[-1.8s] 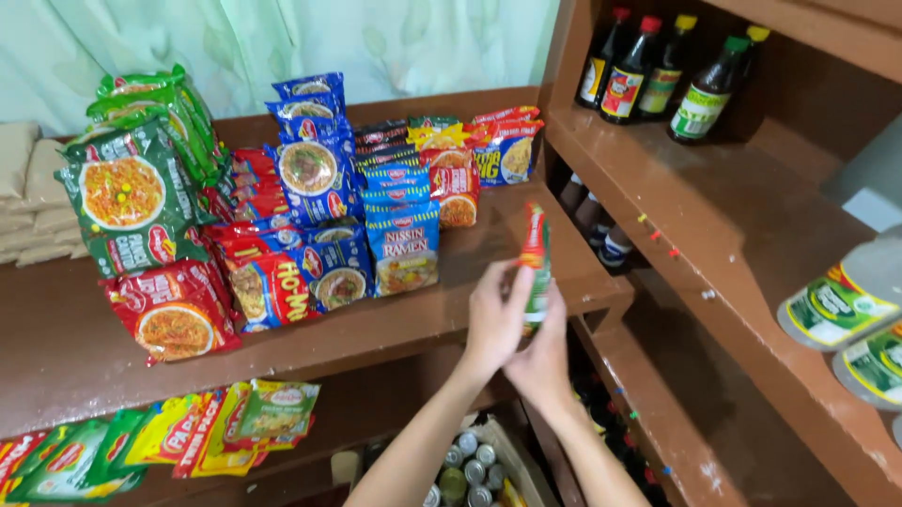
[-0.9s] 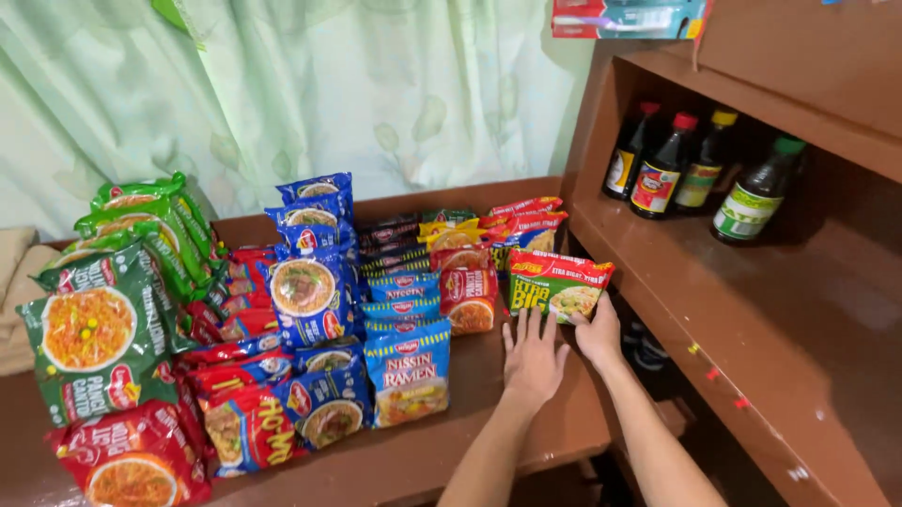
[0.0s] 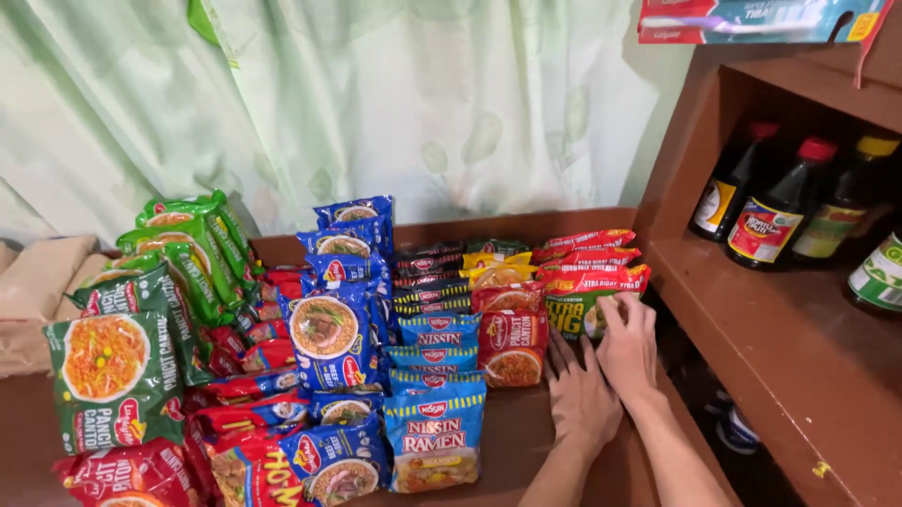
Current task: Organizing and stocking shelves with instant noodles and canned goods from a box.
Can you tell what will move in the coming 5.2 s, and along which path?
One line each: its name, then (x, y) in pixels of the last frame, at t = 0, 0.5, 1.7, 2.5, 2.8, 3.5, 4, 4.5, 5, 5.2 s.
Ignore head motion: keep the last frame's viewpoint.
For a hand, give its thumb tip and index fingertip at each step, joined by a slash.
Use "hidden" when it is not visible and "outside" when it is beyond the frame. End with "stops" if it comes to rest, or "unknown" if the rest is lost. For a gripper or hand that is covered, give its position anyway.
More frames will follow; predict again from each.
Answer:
green Xtra Big noodle pack: (592, 299) (591, 297) (591, 272) stops
left hand: (612, 370)/(578, 330) (614, 379)/(582, 334) outside/(634, 480) outside outside outside outside outside outside outside
right hand: (607, 327)/(600, 300) (610, 325)/(601, 296) outside outside outside outside outside outside outside outside

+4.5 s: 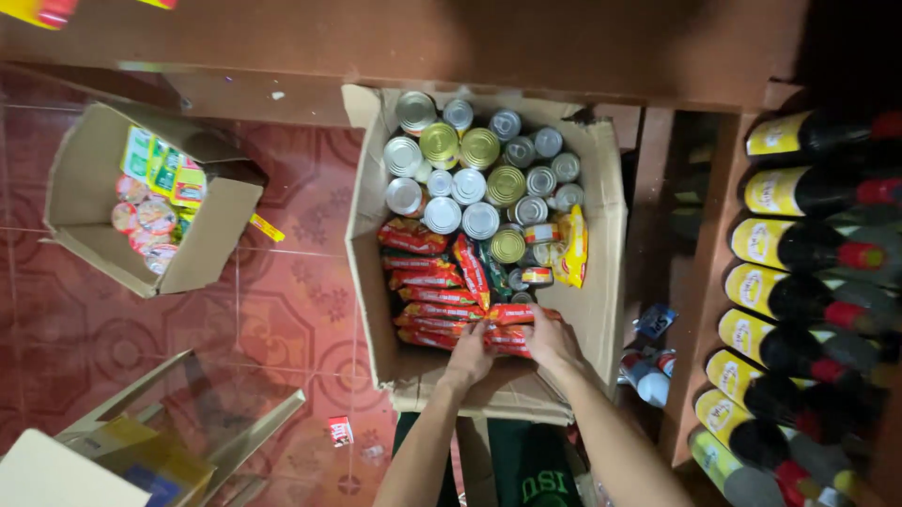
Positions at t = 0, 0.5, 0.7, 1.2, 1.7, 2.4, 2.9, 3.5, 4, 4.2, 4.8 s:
yellow Xtra Big noodle pack: (516, 314) (515, 320) (540, 337) (541, 386) outside outside outside outside outside outside outside
left hand: (492, 345)/(485, 319) (490, 344)/(484, 321) (486, 350)/(478, 330) (488, 324)/(496, 320) outside unknown
right hand: (526, 329)/(532, 304) (538, 326)/(531, 312) (557, 346)/(546, 331) (614, 457)/(595, 432) outside unknown

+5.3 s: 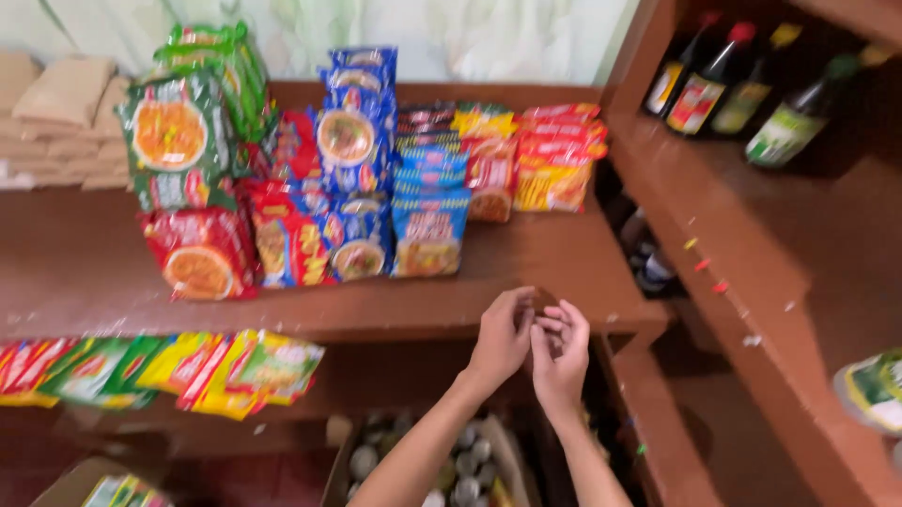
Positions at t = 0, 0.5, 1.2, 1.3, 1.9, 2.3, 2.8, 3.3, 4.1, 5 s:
blue Xtra Big noodle pack: hidden outside outside outside outside outside outside (494, 474) (567, 332) (561, 203)
left hand: (530, 310)/(532, 291) (419, 463)/(417, 449) outside outside/(416, 504) outside outside outside/(428, 495) (455, 456)/(454, 437) (516, 302)/(501, 269) (552, 249)/(534, 216)
right hand: (536, 328)/(561, 303) (458, 455)/(473, 426) outside outside outside outside (505, 482)/(498, 484) (548, 474)/(542, 473) (578, 357)/(582, 333) (566, 209)/(571, 196)

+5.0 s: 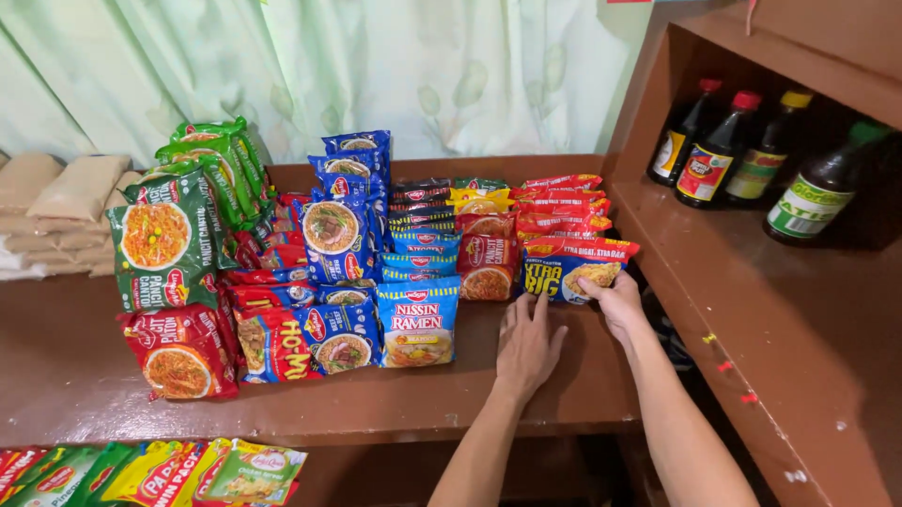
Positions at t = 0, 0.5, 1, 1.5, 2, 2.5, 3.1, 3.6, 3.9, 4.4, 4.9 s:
blue Xtra Big noodle pack: (575, 270) (574, 262) (570, 256) (563, 247) stops
left hand: (564, 329)/(542, 293) (568, 337)/(542, 293) (566, 332)/(542, 290) (553, 353)/(540, 312) outside/(402, 483) outside outside outside outside outside outside
right hand: (579, 279)/(585, 264) (564, 274)/(585, 251) (543, 280)/(562, 236) (576, 333)/(588, 297) outside outside outside outside outside outside outside

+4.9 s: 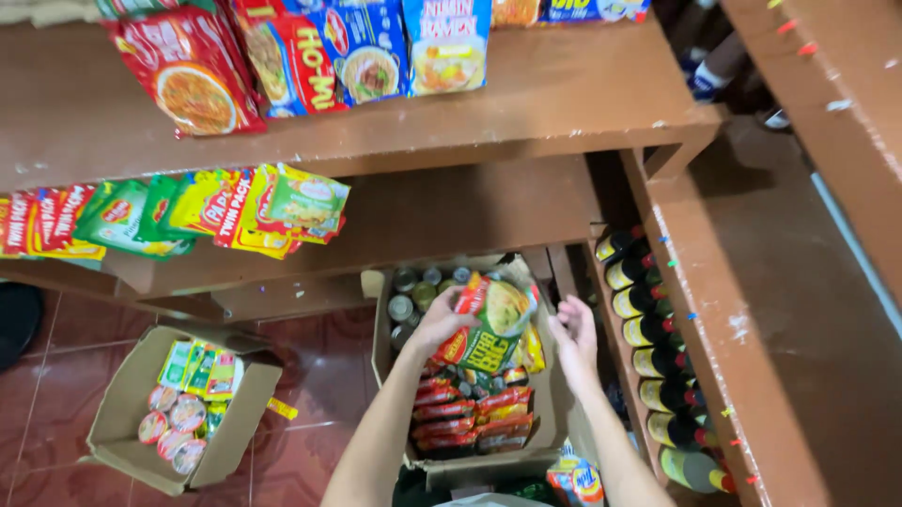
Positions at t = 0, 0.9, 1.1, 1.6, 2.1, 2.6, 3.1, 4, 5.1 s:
green Xtra Big noodle pack: (486, 324) (573, 243) (594, 201) (623, 81) outside outside outside outside outside
left hand: (478, 322)/(473, 291) (545, 254)/(535, 217) (568, 208)/(552, 181) (589, 96)/(573, 66) (600, 34)/outside (597, 25)/outside (579, 26)/outside (591, 16)/outside (440, 284)/(467, 264)
right hand: (553, 319)/(565, 299) (633, 212)/(617, 219) (669, 168)/(654, 178) (682, 67)/(689, 55) (642, 36)/outside (627, 9)/outside outside outside (444, 316)/(436, 291)

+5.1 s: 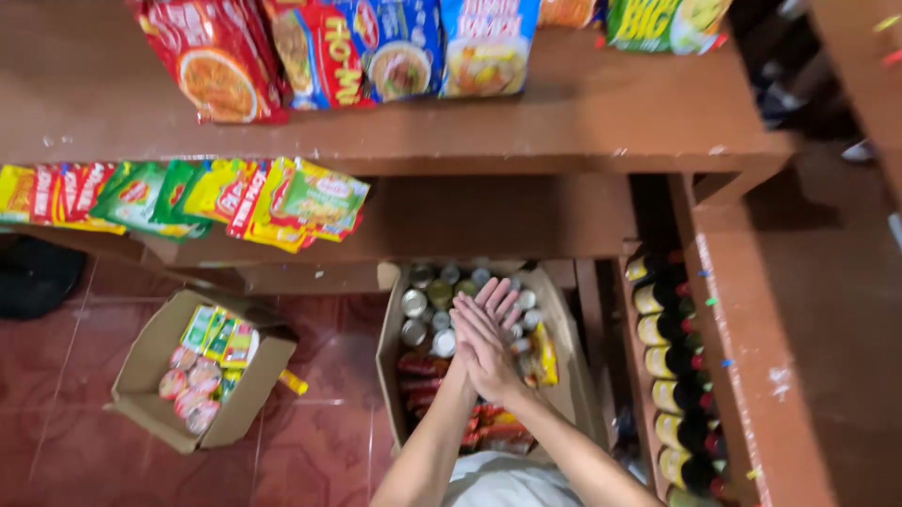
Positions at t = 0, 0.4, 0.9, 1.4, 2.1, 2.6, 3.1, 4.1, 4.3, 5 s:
red Xtra Big noodle pack: (423, 365) (423, 365) (423, 365) (433, 357) (450, 341) (491, 346) (562, 290) (696, 66) (697, 25) outside
left hand: (461, 298)/(492, 279) (428, 325)/(483, 328) (433, 331)/(431, 332) (429, 363)/(422, 344) (443, 342)/(432, 334) (481, 349)/(495, 319) (476, 261)/(502, 279) (660, 83)/(618, 45) (659, 60)/(658, 31) (649, 27)/outside
right hand: (460, 340)/(455, 311) (453, 351)/(455, 316) (464, 351)/(472, 334) (446, 359)/(447, 343) (455, 387)/(449, 374) (538, 334)/(543, 319) (640, 287)/(617, 277) (717, 89)/(762, 35) (722, 44)/(756, 3) outside

